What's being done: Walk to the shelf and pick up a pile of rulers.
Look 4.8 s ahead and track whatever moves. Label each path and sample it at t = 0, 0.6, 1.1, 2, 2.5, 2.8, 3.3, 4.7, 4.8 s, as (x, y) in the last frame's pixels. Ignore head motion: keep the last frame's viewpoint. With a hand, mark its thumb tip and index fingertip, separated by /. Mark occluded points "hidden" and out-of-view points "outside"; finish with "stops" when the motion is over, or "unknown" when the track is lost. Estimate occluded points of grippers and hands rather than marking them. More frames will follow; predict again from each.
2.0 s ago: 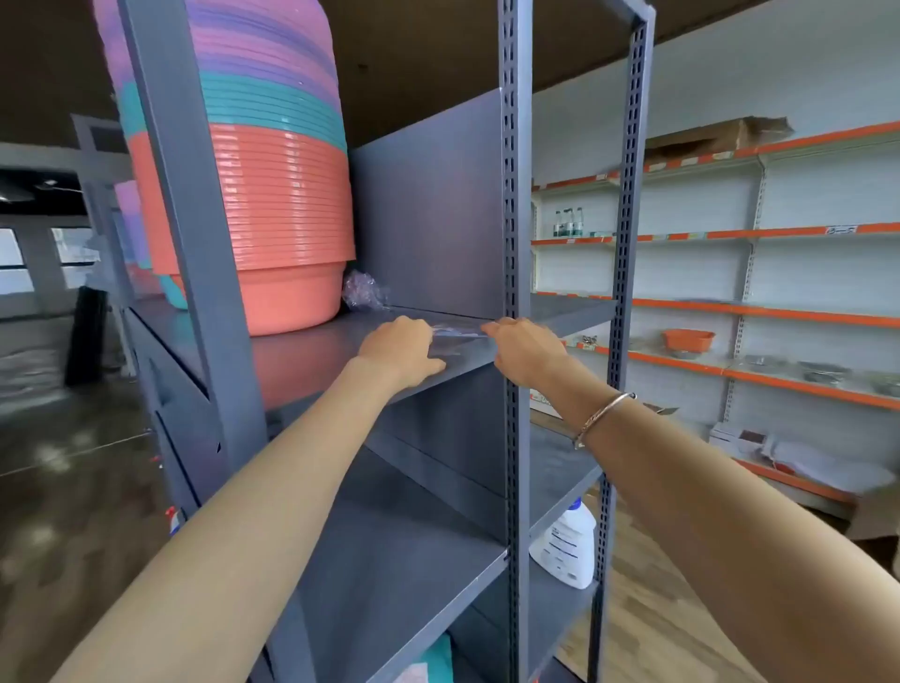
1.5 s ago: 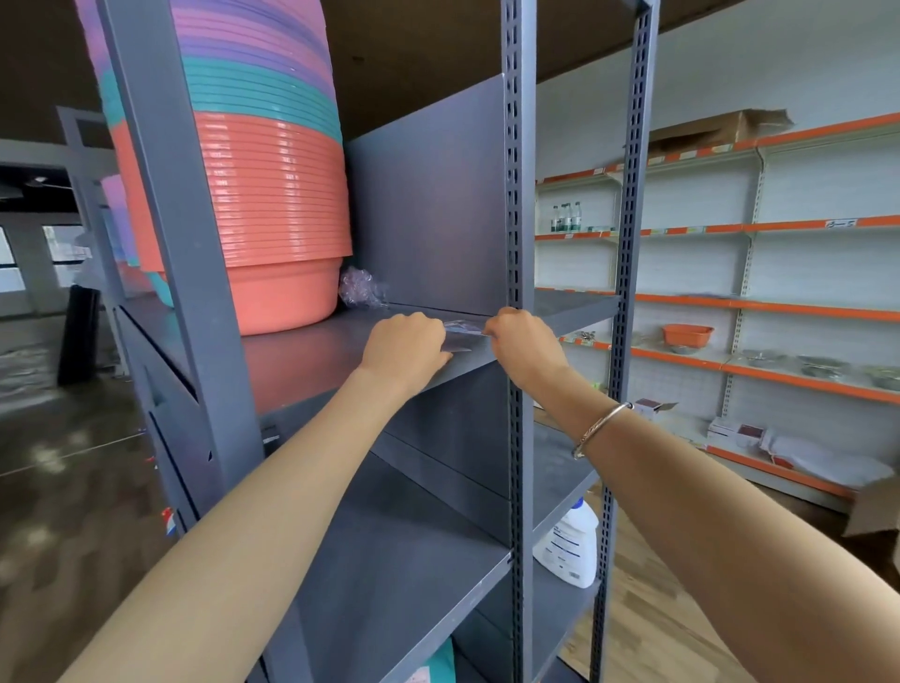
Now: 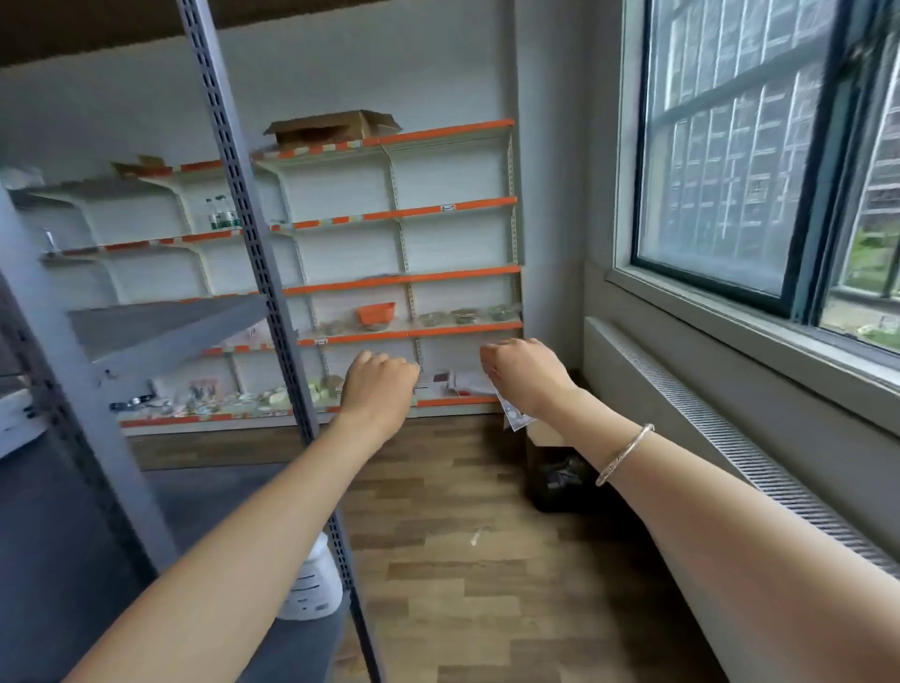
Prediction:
small bunch of clear plastic rulers: (512, 408) (522, 343) (470, 315) (457, 279) (422, 269) (414, 266) (411, 257) (391, 268) (391, 268)
left hand: (393, 374)/(405, 379) (463, 327)/(454, 338) (424, 314)/(428, 317) (426, 274)/(427, 275) (397, 262)/(399, 264) (393, 260)/(394, 262) (395, 256)/(396, 257) (382, 275)/(383, 274) (381, 275)/(383, 273)
right hand: (499, 360)/(493, 361) (520, 314)/(514, 317) (469, 298)/(467, 300) (456, 268)/(452, 271) (422, 261)/(419, 263) (415, 259)/(412, 260) (412, 251)/(411, 253) (395, 265)/(394, 265) (396, 269)/(395, 268)

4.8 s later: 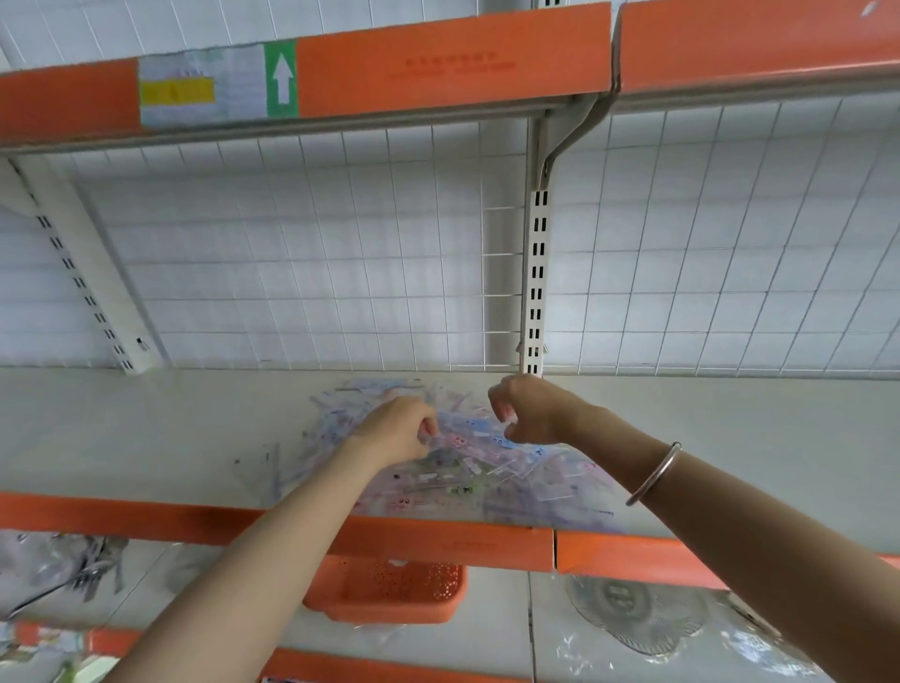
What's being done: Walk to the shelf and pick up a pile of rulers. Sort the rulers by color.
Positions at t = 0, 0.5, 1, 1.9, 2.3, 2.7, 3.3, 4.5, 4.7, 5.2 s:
clear triangle ruler with blue print: hidden hidden (484, 428) (499, 421) (528, 416) (628, 413) (794, 455) (818, 478) stops
clear straight ruler with pink print: hidden hidden hidden (423, 381) (472, 394) (559, 399) (729, 410) outside outside outside
left hand: (426, 446)/(436, 435) (456, 454)/(466, 414) (450, 441)/(463, 433) (417, 396)/(434, 386) (462, 378)/(480, 367) (546, 389)/(560, 369) (699, 409)/(708, 386) (889, 422)/(875, 399) (896, 430)/(873, 410) (890, 430)/(870, 415)
right hand: (509, 424)/(501, 416) (500, 436)/(496, 425) (494, 442)/(493, 432) (469, 393)/(484, 406) (520, 395)/(525, 402) (629, 401)/(632, 405) (808, 436)/(791, 438) outside outside outside

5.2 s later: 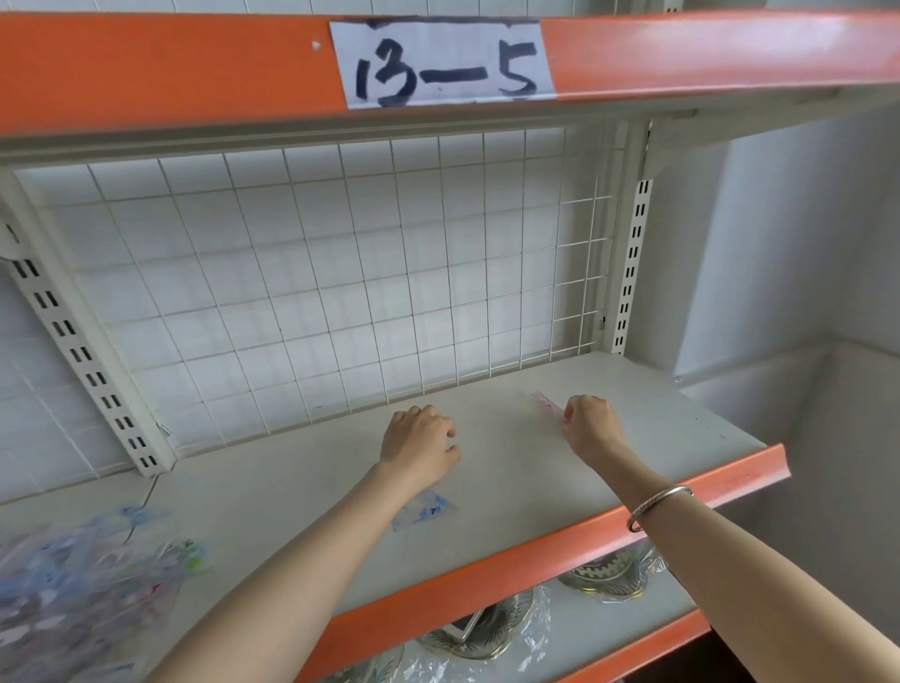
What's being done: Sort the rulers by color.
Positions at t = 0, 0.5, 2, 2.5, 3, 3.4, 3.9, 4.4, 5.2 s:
clear straight ruler with pink print: (561, 415) (574, 433) hidden hidden hidden hidden hidden hidden hidden
bunch of clear straight rulers with blue and pink print: hidden hidden hidden (102, 518) (68, 490) (15, 538) outside outside outside
left hand: (457, 437)/(454, 423) (357, 449)/(359, 432) (19, 607)/(31, 576) (7, 618)/(33, 574) outside outside outside outside outside
right hand: (578, 420)/(570, 419) (424, 429)/(422, 422) (72, 591)/(90, 540) (166, 517)/(174, 474) (114, 518)/(152, 480) (51, 544)/(76, 500) (33, 539)/(73, 500) outside outside

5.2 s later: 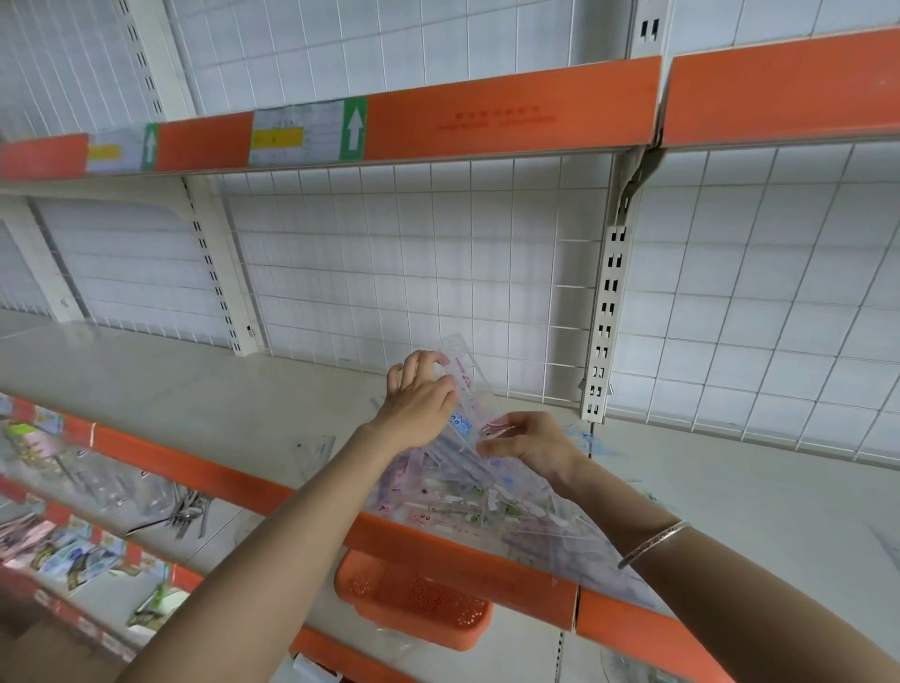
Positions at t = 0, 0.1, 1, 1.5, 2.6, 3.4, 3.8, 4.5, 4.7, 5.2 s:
bunch of clear straight rulers with blue and pink print: (471, 394) (471, 397) (468, 419) (502, 404) (503, 422) (536, 415) (520, 418) (482, 398) (483, 394) (503, 402)
left hand: (449, 385)/(450, 396) (450, 392)/(451, 382) (456, 385)/(458, 376) (454, 407)/(460, 405) (473, 448)/(479, 441) (507, 427)/(507, 439) (503, 471)/(521, 464) (433, 429)/(436, 422) (442, 423)/(463, 416) (440, 422)/(459, 425)
right hand: (474, 454)/(482, 437) (474, 457)/(482, 444) (466, 439)/(478, 445) (509, 434)/(510, 432) (514, 466)/(515, 449) (557, 446)/(542, 436) (527, 448)/(519, 435) (486, 423)/(483, 414) (489, 420)/(485, 412) (509, 427)/(506, 418)

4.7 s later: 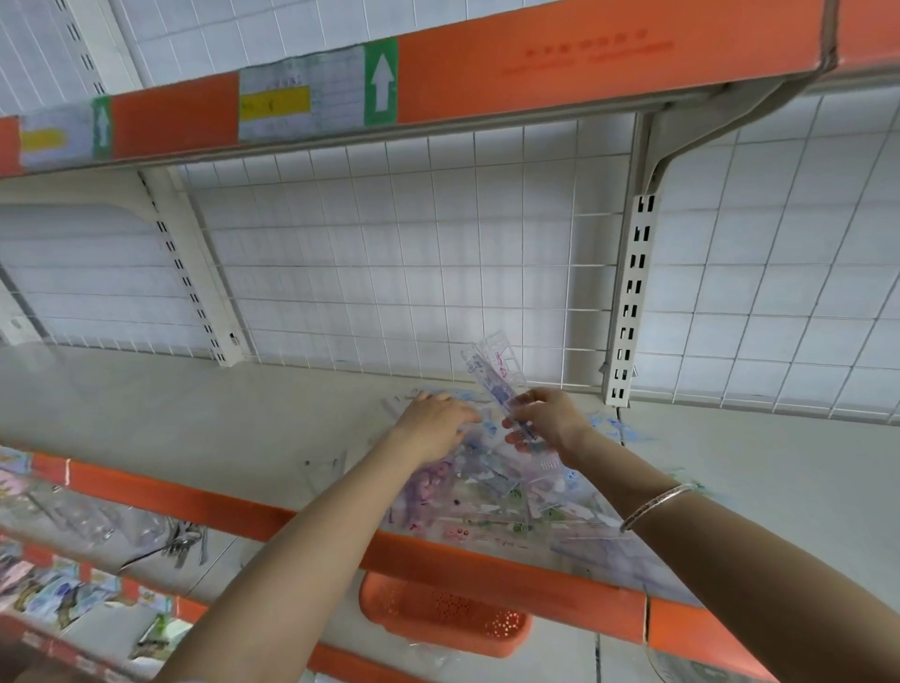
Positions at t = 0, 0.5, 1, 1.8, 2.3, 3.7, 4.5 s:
bunch of clear straight rulers with blue and pink print: (506, 390) (529, 396) (536, 388) (559, 404) (791, 432) outside outside
left hand: (463, 425)/(484, 414) (460, 424)/(481, 424) (469, 405)/(476, 410) (534, 401)/(542, 386) (685, 441)/(682, 421) outside (635, 455)/(621, 434)
right hand: (516, 418)/(511, 410) (540, 424)/(534, 414) (546, 416)/(541, 407) (561, 438)/(561, 420) (765, 470)/(765, 453) outside (711, 459)/(694, 442)

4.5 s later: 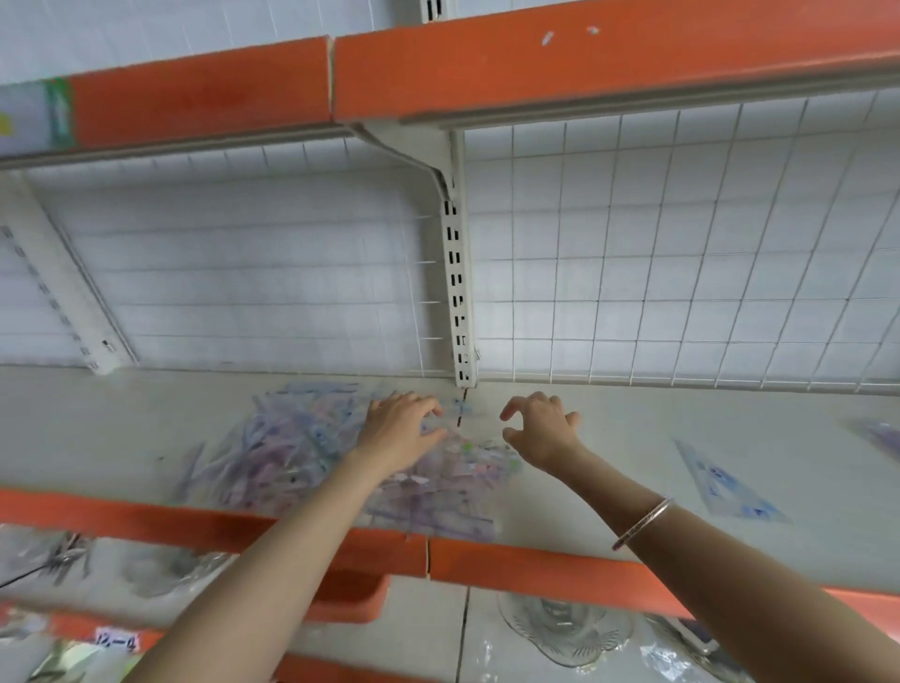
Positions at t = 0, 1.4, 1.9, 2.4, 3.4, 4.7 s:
clear straight ruler with faint print: hidden hidden hidden (319, 428) (318, 383) (293, 402)
left hand: (447, 424)/(443, 408) (254, 464)/(257, 450) (269, 458)/(285, 423) (278, 443)/(287, 436) (261, 415)/(284, 411) (270, 463)/(296, 438)
right hand: (507, 423)/(501, 410) (285, 464)/(325, 439) (308, 463)/(322, 455) (337, 429)/(335, 440) (342, 396)/(326, 396) (307, 418)/(298, 402)

